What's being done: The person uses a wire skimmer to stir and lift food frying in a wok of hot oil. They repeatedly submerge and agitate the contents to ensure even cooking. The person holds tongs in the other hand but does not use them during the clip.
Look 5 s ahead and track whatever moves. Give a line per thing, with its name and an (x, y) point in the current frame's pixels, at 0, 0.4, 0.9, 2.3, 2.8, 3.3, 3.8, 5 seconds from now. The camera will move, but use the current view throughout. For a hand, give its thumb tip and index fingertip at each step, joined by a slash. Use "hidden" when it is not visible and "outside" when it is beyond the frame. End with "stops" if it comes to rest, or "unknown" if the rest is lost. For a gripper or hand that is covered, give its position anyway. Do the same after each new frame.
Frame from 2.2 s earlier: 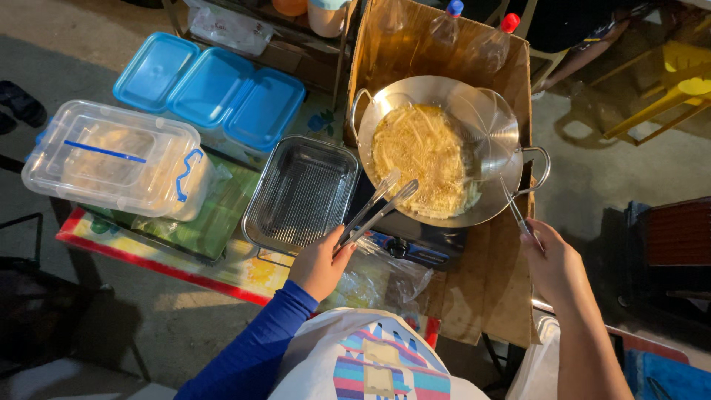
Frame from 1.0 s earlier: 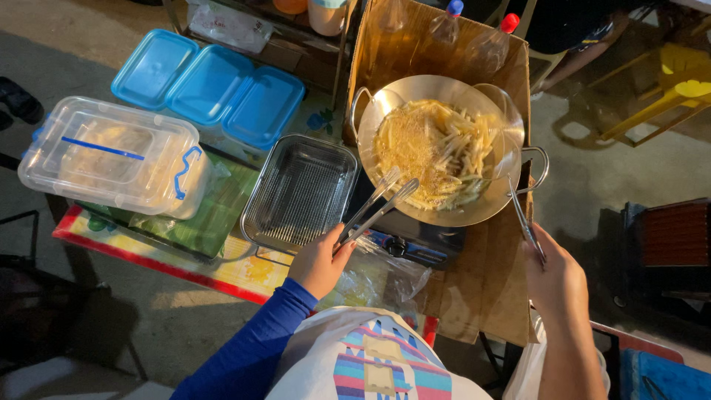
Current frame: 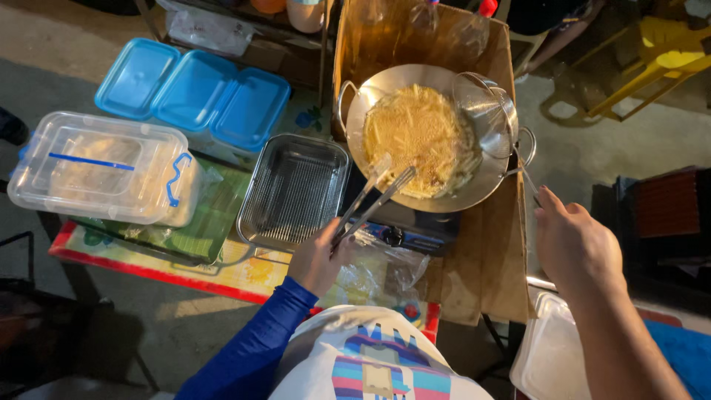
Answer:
wire skimmer: (487, 116) (476, 142) (449, 104) (479, 119) (431, 147) (446, 132) (509, 118) (498, 125)
metal tongs: (371, 201) (352, 203) (326, 216) (353, 204) (355, 200) (357, 202) (368, 204) (369, 204)
left hand: (348, 242)/(339, 221) (330, 245)/(318, 225) (304, 256)/(298, 237) (337, 244)/(320, 227) (338, 239)/(320, 223) (340, 243)/(323, 225) (348, 241)/(336, 225) (349, 239)/(337, 224)
right hand: (540, 215)/(543, 192) (538, 236)/(542, 218) (532, 195)/(526, 173) (545, 222)/(545, 199) (536, 261)/(532, 237) (509, 252)/(513, 230) (538, 267)/(547, 248) (529, 271)/(538, 251)

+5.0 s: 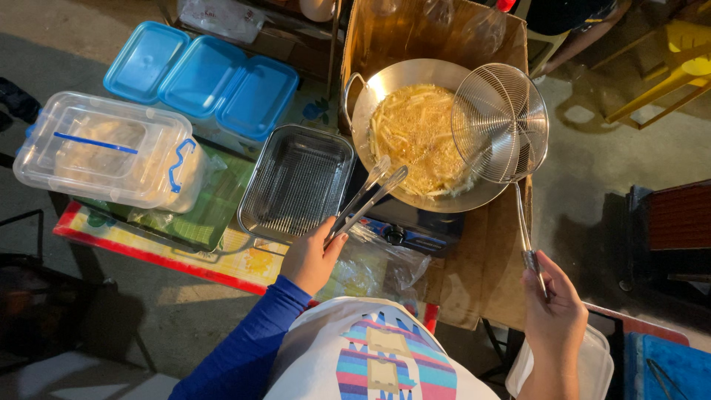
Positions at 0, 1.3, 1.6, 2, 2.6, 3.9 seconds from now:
wire skimmer: (501, 124) (495, 124) (488, 124) (495, 103) (487, 128) (486, 100)
metal tongs: (366, 201) (365, 201) (366, 201) (365, 203) (368, 202) (342, 213)
left hand: (344, 237)/(333, 221) (345, 238)/(334, 221) (345, 238)/(335, 221) (345, 239)/(334, 223) (346, 240)/(335, 222) (323, 253)/(308, 234)
right hand: (527, 276)/(537, 256) (525, 273)/(535, 253) (523, 267)/(534, 249) (530, 227)/(540, 209) (536, 253)/(545, 234) (541, 209)/(547, 188)

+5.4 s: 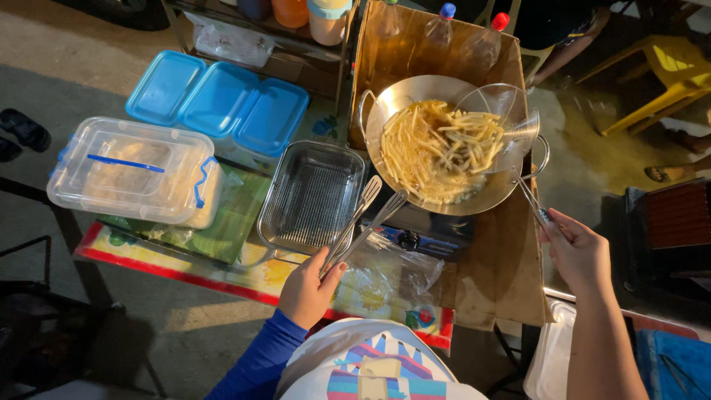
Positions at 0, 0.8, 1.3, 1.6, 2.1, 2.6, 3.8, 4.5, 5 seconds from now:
wire skimmer: (491, 129) (485, 139) (490, 119) (480, 124) (438, 127) (484, 141) (462, 147) (493, 136) (496, 123)
metal tongs: (361, 229) (367, 231) (367, 228) (370, 226) (361, 220) (368, 216) (368, 214) (371, 211) (373, 212)
batch of french fries: (439, 150) (434, 151) (431, 150) (431, 152) (432, 152) (439, 156) (420, 147) (440, 150) (437, 147)
left hand: (343, 268)/(330, 254) (348, 271)/(335, 254) (347, 268)/(338, 252) (350, 265)/(340, 248) (345, 260)/(327, 243) (350, 255)/(334, 238) (351, 252)/(336, 235) stops
right hand: (549, 226)/(549, 212) (542, 235)/(544, 215) (549, 240)/(553, 220) (541, 225)/(542, 206) (508, 204)/(500, 188) (554, 232)/(549, 210) (543, 221)/(535, 209) (575, 225)/(572, 212) (562, 226)/(562, 207)

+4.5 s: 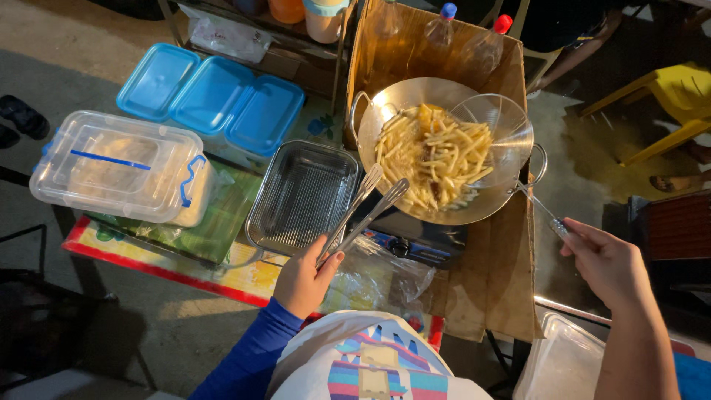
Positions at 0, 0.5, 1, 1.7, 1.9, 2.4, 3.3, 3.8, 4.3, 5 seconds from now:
wire skimmer: (489, 142) (491, 131) (461, 156) (473, 151) (457, 162) (427, 156) (448, 128) (428, 151) (469, 152) (482, 156)
metal tongs: (360, 217) (362, 218) (376, 217) (376, 216) (378, 219) (361, 207) (357, 207) (359, 211) (378, 219) (383, 215)
batch of french fries: (433, 156) (428, 154) (421, 157) (419, 156) (419, 156) (429, 158) (425, 159) (428, 161) (418, 158) (424, 156)
left hand: (341, 257)/(326, 239) (343, 257)/(327, 239) (354, 252)/(344, 234) (355, 249)/(347, 234) (356, 251)/(349, 234) (338, 248)/(329, 229) (336, 249)/(323, 231) (338, 251)/(325, 233) (353, 254)/(345, 237) (359, 247)/(350, 230)
right hand: (569, 238)/(567, 224) (555, 240)/(555, 221) (504, 279)/(515, 259) (501, 288)/(513, 269) (500, 287)/(509, 267) (493, 260)/(488, 241) (508, 232)/(510, 212) (483, 241)/(483, 221) (484, 289)/(495, 271) (488, 294)/(499, 276)

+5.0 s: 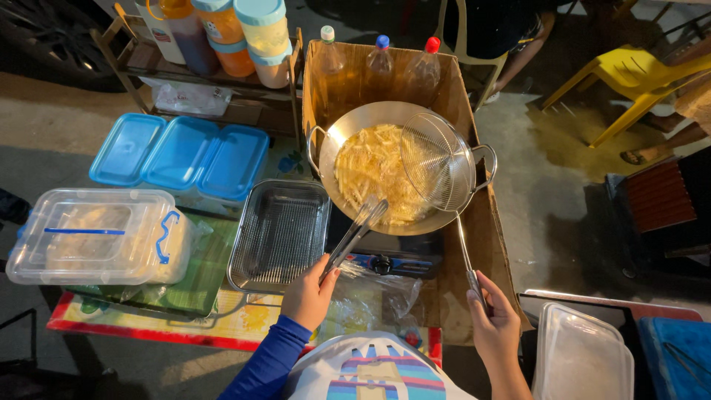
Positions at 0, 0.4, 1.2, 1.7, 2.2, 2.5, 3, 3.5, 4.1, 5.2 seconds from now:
wire skimmer: (438, 163) (434, 164) (439, 165) (438, 166) (439, 145) (443, 124) (439, 141) (417, 179) (399, 189) (375, 143)
metal tongs: (355, 236) (357, 236) (358, 236) (356, 236) (357, 229) (336, 232) (315, 248) (291, 259) (278, 262) (291, 261)
batch of french fries: (383, 173) (383, 173) (383, 173) (383, 173) (383, 173) (387, 175) (386, 173) (364, 177) (358, 182) (381, 170)
left hand: (336, 271)/(327, 256) (338, 272)/(328, 257) (339, 273)/(328, 256) (338, 274)/(327, 258) (338, 269)/(326, 252) (318, 275)/(305, 257) (298, 292)/(284, 273) (271, 303)/(260, 286) (252, 307)/(245, 292) (275, 304)/(261, 287)
right hand: (470, 294)/(478, 274) (470, 294)/(477, 273) (474, 296)/(480, 276) (472, 296)/(479, 277) (498, 265)/(508, 244) (525, 220)/(527, 197) (512, 198)/(514, 184) (465, 184)/(471, 190) (451, 171)/(452, 166) (461, 199)/(443, 179)

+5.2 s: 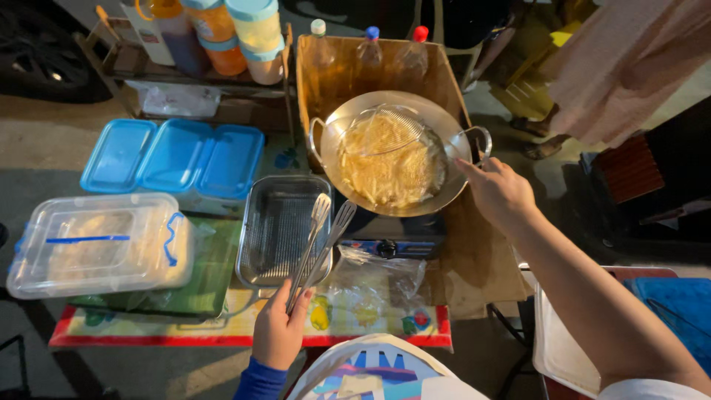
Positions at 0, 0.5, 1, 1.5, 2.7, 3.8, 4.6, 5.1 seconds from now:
wire skimmer: (389, 131) (408, 138) (397, 160) (428, 123) (442, 149) (436, 142) (413, 124) (399, 149)
metal tongs: (318, 251) (336, 252) (335, 257) (333, 262) (305, 268) stops
left hand: (308, 292)/(290, 279) (324, 296)/(304, 283) (324, 304)/(303, 289) (323, 307)/(303, 291) (284, 310)/(270, 291) stops
right hand: (476, 178)/(457, 160) (497, 193)/(485, 174) (506, 205)/(481, 186) (505, 191)/(499, 169) (483, 229)/(486, 220) (483, 245)/(492, 228) (476, 211)/(475, 192) (461, 226)/(455, 209)

